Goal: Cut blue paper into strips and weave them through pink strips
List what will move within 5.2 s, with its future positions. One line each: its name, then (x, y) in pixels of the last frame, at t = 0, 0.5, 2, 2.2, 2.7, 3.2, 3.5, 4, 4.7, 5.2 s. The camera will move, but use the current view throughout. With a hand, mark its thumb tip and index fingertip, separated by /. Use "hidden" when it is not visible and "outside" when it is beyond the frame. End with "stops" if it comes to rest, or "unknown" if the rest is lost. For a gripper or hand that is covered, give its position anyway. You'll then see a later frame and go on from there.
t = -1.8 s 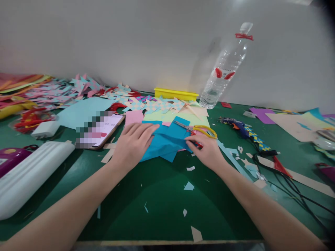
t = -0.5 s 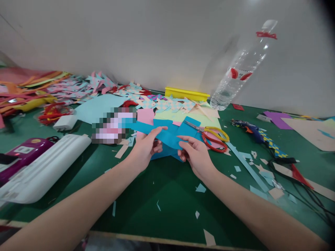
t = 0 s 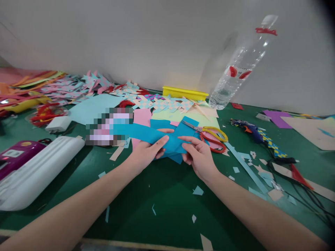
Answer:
long blue paper strip: (149, 135) (149, 137) (159, 134) (162, 128) (177, 123) (194, 140) (190, 140) (192, 131) (195, 132) (201, 137)
left hand: (170, 137)/(173, 134) (168, 138)/(170, 134) (172, 144)/(175, 136) (173, 142)/(175, 137) (172, 144)/(165, 124) (171, 154)/(176, 130) (172, 151)/(175, 139) (174, 149)/(175, 133) (173, 146)/(173, 146) (174, 146)/(173, 143)
right hand: (182, 143)/(178, 139) (178, 151)/(174, 147) (178, 163)/(173, 160) (178, 164)/(171, 160) (185, 143)/(183, 131) unknown

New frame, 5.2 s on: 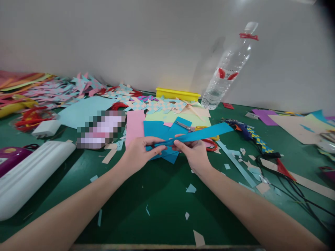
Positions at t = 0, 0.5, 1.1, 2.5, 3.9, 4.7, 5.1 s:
long blue paper strip: (192, 137) (194, 137) (195, 143) (200, 141) (189, 137) (193, 148) (193, 143)
left hand: (166, 146)/(166, 143) (164, 143)/(164, 143) (167, 148)/(166, 145) (168, 146)/(165, 154) (168, 148)/(167, 150) (171, 155)/(169, 158) (170, 153)/(169, 162)
right hand: (176, 141)/(175, 137) (177, 140)/(177, 137) (171, 148)/(173, 140) (174, 143)/(179, 142) (177, 141)/(175, 142) unknown

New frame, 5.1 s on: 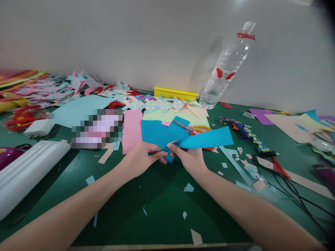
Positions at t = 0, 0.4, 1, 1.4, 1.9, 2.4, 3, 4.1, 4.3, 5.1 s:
long blue paper strip: (191, 142) (183, 137) (175, 141) (176, 141) (176, 142) (175, 143) (162, 157) (161, 183) (161, 191) (164, 196)
left hand: (168, 153)/(167, 161) (168, 155)/(163, 166) (165, 157)/(159, 166) (166, 154)/(160, 165) (167, 158)/(152, 164) (164, 162)/(147, 164) (169, 158)/(166, 167) (169, 150)/(165, 157) (169, 150)/(166, 147) (165, 147)/(164, 149)
right hand: (169, 144)/(171, 147) (170, 143)/(171, 147) (182, 132)/(184, 138) (184, 132)/(188, 139) (183, 132)/(188, 138) (181, 134)/(184, 138) (174, 139)/(177, 145) (171, 143)/(175, 152) (164, 153)/(168, 158) (166, 151)/(165, 155)

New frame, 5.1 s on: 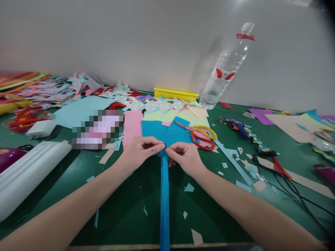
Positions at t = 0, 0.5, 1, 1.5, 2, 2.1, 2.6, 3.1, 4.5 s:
left hand: (165, 147)/(164, 149) (165, 145)/(159, 153) (164, 146)/(154, 156) (166, 149)/(163, 149) (167, 150)/(159, 157) (167, 150)/(160, 156) (166, 150)/(160, 152) (165, 150)/(157, 154) (165, 144)/(162, 150)
right hand: (166, 151)/(165, 155) (163, 157)/(161, 161) (161, 161)/(166, 168) (160, 162)/(167, 168) (160, 161)/(165, 167) (160, 160)/(163, 166) (160, 157)/(158, 164) (159, 159)/(157, 165) (159, 159)/(162, 166)

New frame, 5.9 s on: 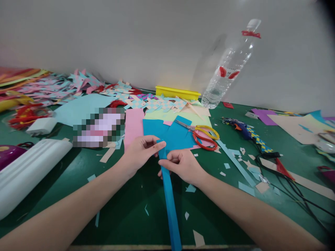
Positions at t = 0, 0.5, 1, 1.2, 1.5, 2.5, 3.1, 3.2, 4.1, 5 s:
long blue paper strip: (169, 192) (168, 190) (166, 170) (169, 170) (169, 170) (166, 176) (166, 180) (166, 180) (167, 186) (156, 144)
left hand: (167, 143)/(163, 149) (167, 141)/(166, 144) (154, 130)/(153, 132) (160, 134)/(160, 138) (164, 138)/(161, 146) (168, 143)/(160, 152) (169, 149)/(164, 150) (169, 152)/(164, 151) (168, 145)/(164, 148) (136, 117)/(137, 120)
right hand: (159, 164)/(168, 169) (159, 164)/(168, 170) (160, 166)/(163, 171) (163, 158)/(166, 166) (162, 159)/(167, 166) (164, 156)/(163, 163) (164, 156)/(163, 163) stops

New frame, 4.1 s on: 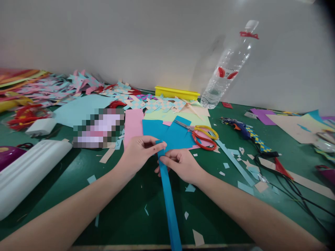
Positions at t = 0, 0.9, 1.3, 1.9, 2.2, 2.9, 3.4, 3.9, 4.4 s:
long blue paper strip: (166, 185) (156, 144) (156, 141) (143, 129) (138, 130) (116, 145) (132, 157) (130, 152) (131, 152)
red and yellow scissors: (197, 131) (197, 131) (197, 131) (197, 131) (197, 131) (197, 131) (197, 131) (196, 131) (203, 121)
left hand: (167, 145)/(164, 148) (135, 118)/(136, 120) (168, 145)/(163, 153) (147, 126)/(147, 131) (134, 117)/(133, 119) (117, 107)/(121, 113) (166, 157)/(169, 153) (163, 149)/(168, 145) (163, 155)/(166, 149)
right hand: (161, 158)/(161, 166) (162, 158)/(162, 164) (163, 155)/(164, 161) (159, 163)/(162, 169) (156, 169)/(162, 175) (158, 170)/(160, 175) (203, 127)/(197, 132) (201, 139)/(202, 130) (206, 132)/(209, 122)

